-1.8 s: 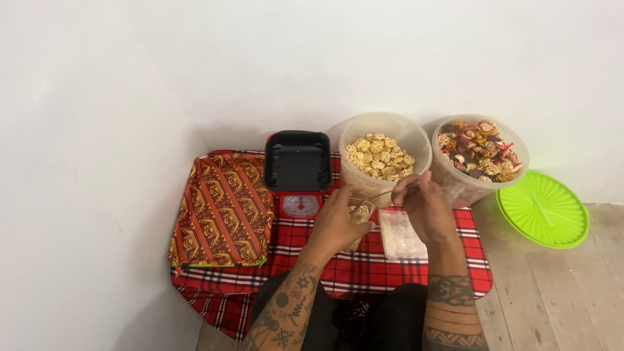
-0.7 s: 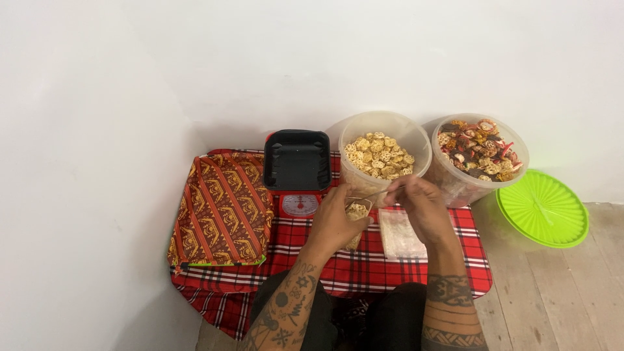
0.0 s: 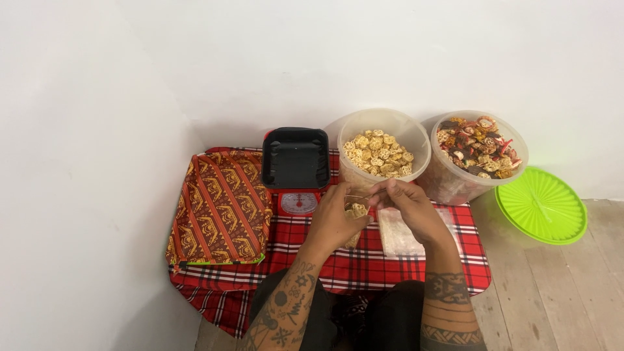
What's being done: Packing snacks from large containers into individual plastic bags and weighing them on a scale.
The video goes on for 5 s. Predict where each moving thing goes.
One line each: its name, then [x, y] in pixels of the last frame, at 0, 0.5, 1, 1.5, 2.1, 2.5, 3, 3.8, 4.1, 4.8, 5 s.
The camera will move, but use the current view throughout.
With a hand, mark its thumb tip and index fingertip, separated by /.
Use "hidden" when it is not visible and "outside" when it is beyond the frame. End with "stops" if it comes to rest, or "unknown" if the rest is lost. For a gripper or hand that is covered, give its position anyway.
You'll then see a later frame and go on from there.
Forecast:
clear plastic bag of pale snacks: [356, 216] [355, 216] [356, 216] [356, 216] [357, 222] [356, 224] stops
metal spoon: [365, 197] [367, 195] [376, 190] [378, 189] [377, 191] [379, 192] [372, 197] [374, 201] [374, 200] [377, 197] [372, 199]
left hand: [370, 223]/[352, 187] [370, 224]/[352, 187] [369, 225]/[353, 188] [374, 227]/[350, 187] [367, 233]/[353, 196] stops
right hand: [393, 177]/[372, 190] [394, 176]/[373, 189] [416, 171]/[382, 183] [417, 171]/[384, 183] [411, 171]/[382, 186] [426, 172]/[395, 183] [408, 182]/[386, 187] [410, 185]/[388, 192] [412, 181]/[385, 192] [428, 178]/[381, 189] [402, 178]/[373, 195]

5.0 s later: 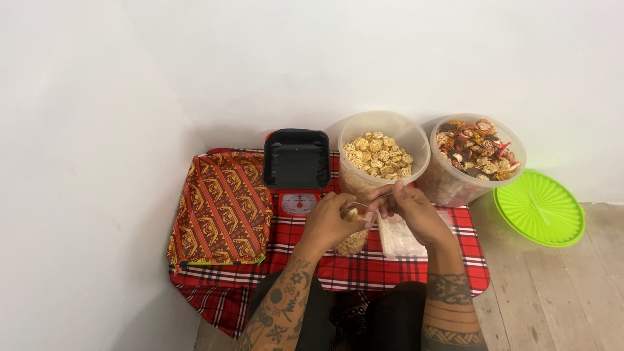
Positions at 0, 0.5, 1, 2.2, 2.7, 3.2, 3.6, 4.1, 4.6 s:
clear plastic bag of pale snacks: [354, 229] [354, 231] [354, 231] [356, 228] [334, 196] [308, 145] [290, 144] [289, 146] [289, 151]
metal spoon: [371, 200] [364, 206] [367, 205] [407, 177] [391, 174] stops
left hand: [367, 228]/[353, 201] [365, 227]/[353, 201] [365, 230]/[352, 201] [352, 213]/[357, 199] [307, 172]/[298, 165] [300, 167]/[292, 153] [298, 163]/[277, 151] [300, 162]/[281, 155] [332, 194]/[341, 187]
right hand: [401, 179]/[372, 195] [383, 185]/[366, 201] [387, 183]/[370, 200] [430, 166]/[426, 166] [342, 242]/[339, 201] [302, 182]/[321, 159] [295, 174]/[310, 149] [307, 178]/[315, 152] [387, 189]/[370, 192]

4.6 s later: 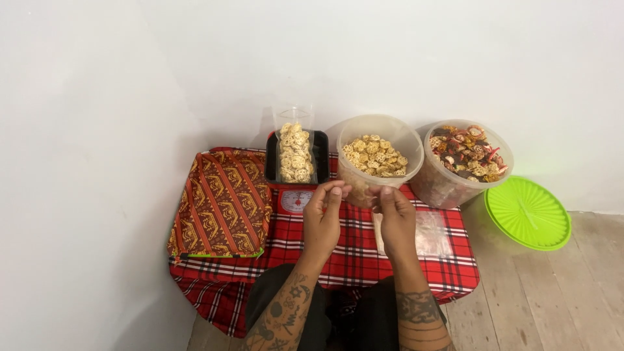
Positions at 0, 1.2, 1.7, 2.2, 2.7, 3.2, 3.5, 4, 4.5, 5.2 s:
left hand: [336, 189]/[345, 183] [345, 190]/[339, 181] [346, 191]/[350, 188] [347, 192]/[350, 192] [327, 188]/[338, 190] [328, 189]/[336, 191] [329, 189]/[335, 191] [330, 190]/[335, 190] [328, 190]/[334, 191] [293, 166]/[275, 161]
right hand: [387, 186]/[372, 190] [372, 188]/[352, 181] [373, 189]/[353, 184] [372, 189]/[354, 185] [374, 188]/[367, 187] [370, 192]/[363, 191] [367, 193]/[361, 190] [366, 193]/[360, 191] [362, 193]/[357, 191] [305, 168]/[315, 160]

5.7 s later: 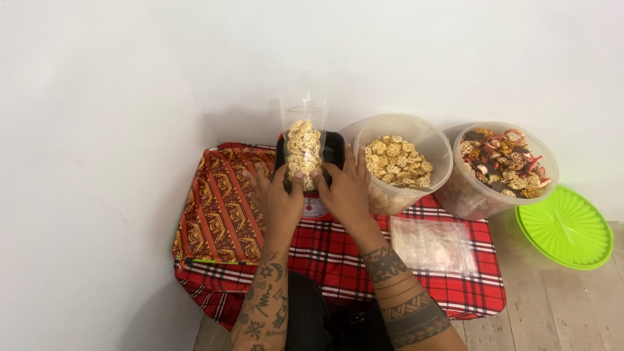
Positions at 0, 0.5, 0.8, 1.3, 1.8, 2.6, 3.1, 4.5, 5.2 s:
clear plastic bag of pale snacks: [303, 148] [311, 159] [317, 175] [313, 197] [316, 194] [333, 200] [344, 211] [347, 221] [341, 235]
metal spoon: [414, 186] [414, 186] [414, 186] [411, 186] [408, 186] [411, 184] [412, 174] [388, 193] [356, 217]
left hand: [300, 171]/[286, 167] [318, 198]/[297, 180] [340, 210]/[307, 187] [340, 214]/[308, 180] [341, 215]/[312, 180] [352, 219]/[328, 181] [366, 228]/[344, 195] [365, 241]/[345, 219] [349, 254]/[335, 228]
right hand: [312, 171]/[324, 168] [325, 190]/[334, 165] [337, 205]/[348, 178] [417, 177]/[418, 170] [404, 190]/[404, 183] [435, 177]/[433, 178] [461, 179]/[451, 185] [443, 171]/[430, 182] [378, 205]/[371, 206]

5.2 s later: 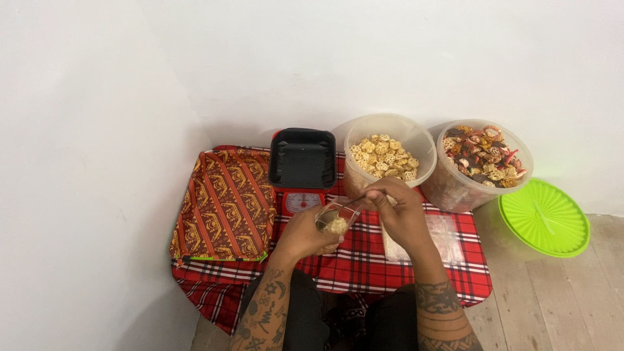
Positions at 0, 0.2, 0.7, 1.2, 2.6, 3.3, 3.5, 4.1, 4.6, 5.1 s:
left hand: [342, 242]/[329, 220] [341, 239]/[332, 214] [340, 230]/[332, 204] [340, 230]/[331, 203] [343, 233]/[335, 204] [342, 236]/[336, 208] [342, 234]/[334, 208] [337, 233]/[331, 210] [336, 234]/[330, 207] [335, 231]/[331, 203]
right hand: [368, 192]/[362, 194] [359, 198]/[354, 200] [370, 194]/[365, 195] [374, 192]/[363, 192] [390, 191]/[363, 200] [373, 202]/[353, 210] [393, 195]/[364, 199] [384, 199]/[355, 204] [373, 199]/[351, 207] [377, 191]/[347, 206]

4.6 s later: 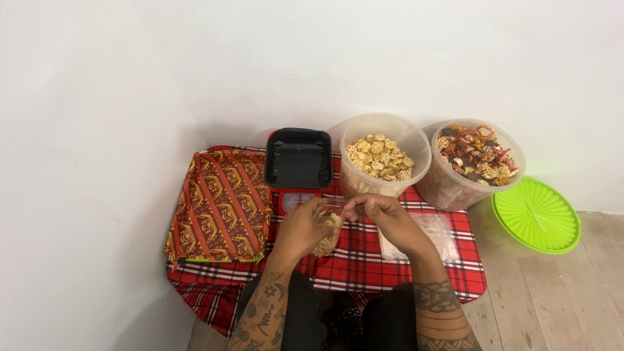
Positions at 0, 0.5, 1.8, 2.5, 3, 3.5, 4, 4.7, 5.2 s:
clear plastic bag of pale snacks: [329, 228] [329, 223] [328, 221] [332, 222] [331, 221] [330, 220] [331, 220] [337, 218] [337, 220]
metal spoon: [337, 207] [347, 205] [344, 207] [347, 207] [345, 208] [345, 206] [341, 209] [352, 200] [355, 200]
right hand: [370, 198]/[347, 207] [373, 190]/[343, 205] [363, 190]/[340, 207] [368, 188]/[345, 203] [364, 191]/[344, 206] [366, 187]/[341, 202] [362, 191]/[341, 212] [396, 181]/[360, 197] [409, 180]/[368, 199]

